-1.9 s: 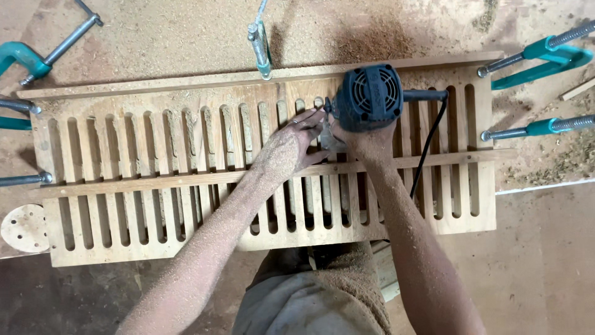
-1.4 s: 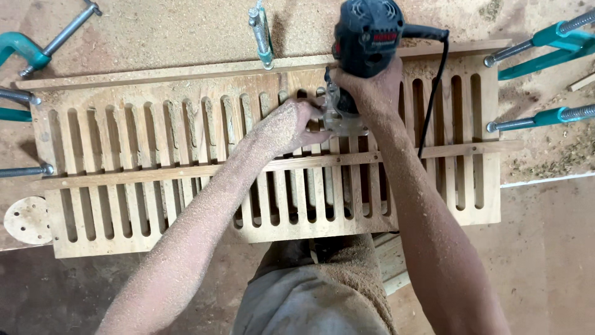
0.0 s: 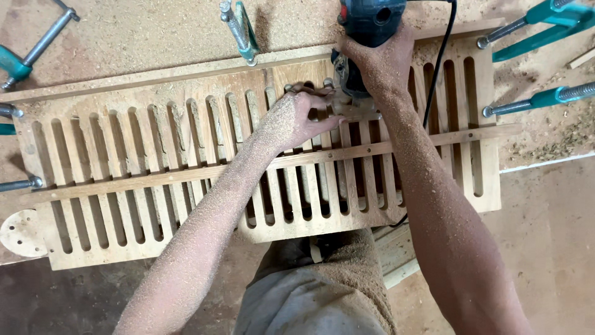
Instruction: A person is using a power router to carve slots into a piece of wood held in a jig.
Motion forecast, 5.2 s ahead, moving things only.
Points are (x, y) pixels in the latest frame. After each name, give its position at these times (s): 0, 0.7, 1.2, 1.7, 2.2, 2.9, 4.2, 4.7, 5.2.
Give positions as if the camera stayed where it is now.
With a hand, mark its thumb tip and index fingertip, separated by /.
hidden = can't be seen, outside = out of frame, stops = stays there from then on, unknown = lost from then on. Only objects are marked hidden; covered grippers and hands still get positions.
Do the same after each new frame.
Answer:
blue Bosch trim router: (367, 42) (383, 68) (385, 90) (391, 88) (386, 86) (386, 76) (383, 77) (380, 75) (374, 65)
left hand: (342, 121)/(340, 116) (341, 139)/(335, 104) (336, 140)/(335, 103) (335, 134)/(333, 102) (338, 130)/(332, 95) (336, 121)/(330, 83) (331, 112)/(327, 82) (336, 108)/(328, 77) (338, 101)/(329, 73)
right hand: (342, 39)/(353, 30) (341, 69)/(403, 38) (340, 83)/(399, 51) (333, 85)/(384, 49) (329, 86)/(372, 51) (327, 82)/(361, 48) (334, 76)/(354, 47) (325, 64)/(352, 48) (337, 56)/(346, 35)

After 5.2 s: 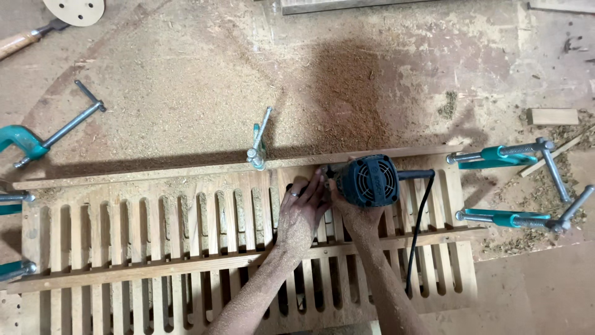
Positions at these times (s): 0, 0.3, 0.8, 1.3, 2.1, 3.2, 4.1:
blue Bosch trim router: (364, 181) (365, 178) (370, 171) (372, 199) (375, 206) (376, 211) (373, 220)
left hand: (333, 203)/(326, 179) (337, 203)/(328, 179) (347, 230)/(330, 181) (347, 270)/(332, 205) (341, 259)/(332, 213) (327, 262)/(309, 232) (339, 262)/(333, 208)
right hand: (335, 179)/(342, 157) (331, 182)/(350, 159) (333, 193)/(361, 161) (331, 210)/(372, 179) (338, 218)/(365, 190) (335, 226)/(365, 194) (332, 229)/(359, 209)

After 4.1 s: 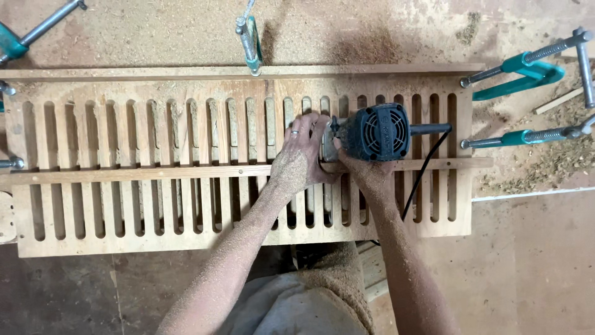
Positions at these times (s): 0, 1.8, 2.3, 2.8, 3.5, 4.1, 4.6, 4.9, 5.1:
blue Bosch trim router: (371, 134) (366, 119) (361, 130) (365, 130) (373, 129) (369, 123) (369, 119) (368, 94) (371, 100)
left hand: (331, 180)/(329, 120) (328, 98)/(342, 86) (278, 95)/(318, 76) (251, 130)/(248, 106) (245, 127)/(242, 104) (352, 81)/(379, 74) (249, 113)/(274, 87) (239, 129)/(229, 102) (232, 121)/(225, 95)
right hand: (327, 141)/(356, 125) (338, 115)/(360, 96) (383, 133)/(374, 121) unknown

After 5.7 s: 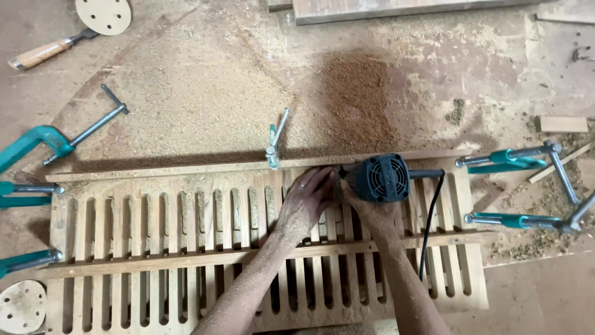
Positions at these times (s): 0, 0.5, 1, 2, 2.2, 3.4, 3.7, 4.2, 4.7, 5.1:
blue Bosch trim router: (377, 179) (377, 179) (380, 215) (373, 169) (374, 164) (393, 164) (398, 171) (401, 188) (406, 195) (410, 197)
left hand: (332, 204)/(335, 176) (342, 212)/(341, 183) (334, 231)/(338, 212) (349, 230)/(346, 215) (347, 226)/(342, 220) (368, 223)/(355, 222) (365, 228)/(364, 220) (361, 231)/(357, 200) stops
right hand: (398, 184)/(378, 169) (379, 195)/(389, 172) (398, 204)/(383, 193) (349, 183)/(363, 169) (356, 182)/(363, 177) (370, 163)/(381, 160) (376, 174)/(390, 174) (371, 196)/(426, 176) (365, 199)/(417, 180) (365, 199)/(409, 179)

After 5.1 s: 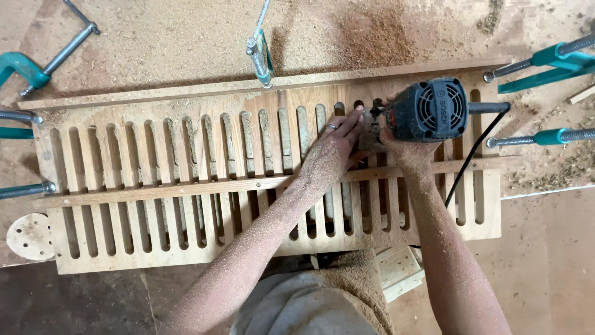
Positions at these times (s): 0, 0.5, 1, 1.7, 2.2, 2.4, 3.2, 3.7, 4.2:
blue Bosch trim router: (423, 113) (422, 112) (419, 109) (416, 93) (419, 88) (418, 88) (410, 83) (405, 111) (409, 99)
left hand: (364, 155)/(364, 120) (365, 149)/(361, 116) (365, 145)/(360, 114) (353, 136)/(359, 106) (362, 130)/(360, 102) (369, 129)/(362, 102) (387, 164)/(367, 107) (379, 188)/(365, 134) (379, 190)/(368, 124)
right hand: (369, 118)/(423, 91) (365, 113)/(407, 90) (361, 105)/(392, 86) (360, 89)/(378, 76) (366, 88)/(378, 75) (366, 90)/(380, 75) (378, 101)/(388, 90) (370, 128)/(382, 117) (367, 116)/(392, 91)

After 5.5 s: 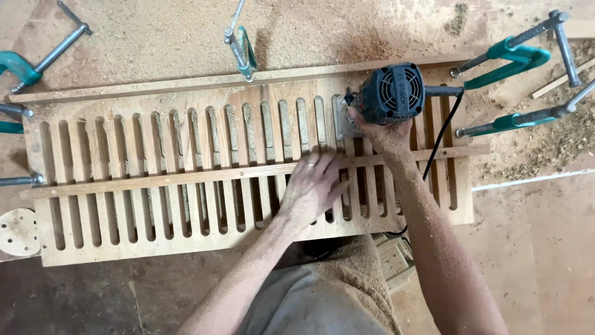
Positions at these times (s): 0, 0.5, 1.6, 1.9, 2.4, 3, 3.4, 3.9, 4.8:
blue Bosch trim router: (388, 96) (389, 94) (388, 127) (382, 130) (380, 135) (384, 137) (382, 121) (379, 125) (381, 97)
left hand: (344, 187)/(342, 160) (357, 178)/(364, 160) (342, 168)/(338, 117) (347, 173)/(338, 114) (346, 171)/(336, 113) (349, 172)/(335, 104) (334, 154)/(328, 94) (354, 103)/(372, 90) (254, 121)/(253, 97)
right hand: (355, 111)/(376, 95) (351, 109)/(373, 92) (337, 128)/(359, 111) (340, 131)/(358, 113) (339, 123)/(362, 105) (341, 124)/(367, 105) (342, 115)/(363, 96) (342, 118)/(363, 98) (336, 94)/(360, 74)

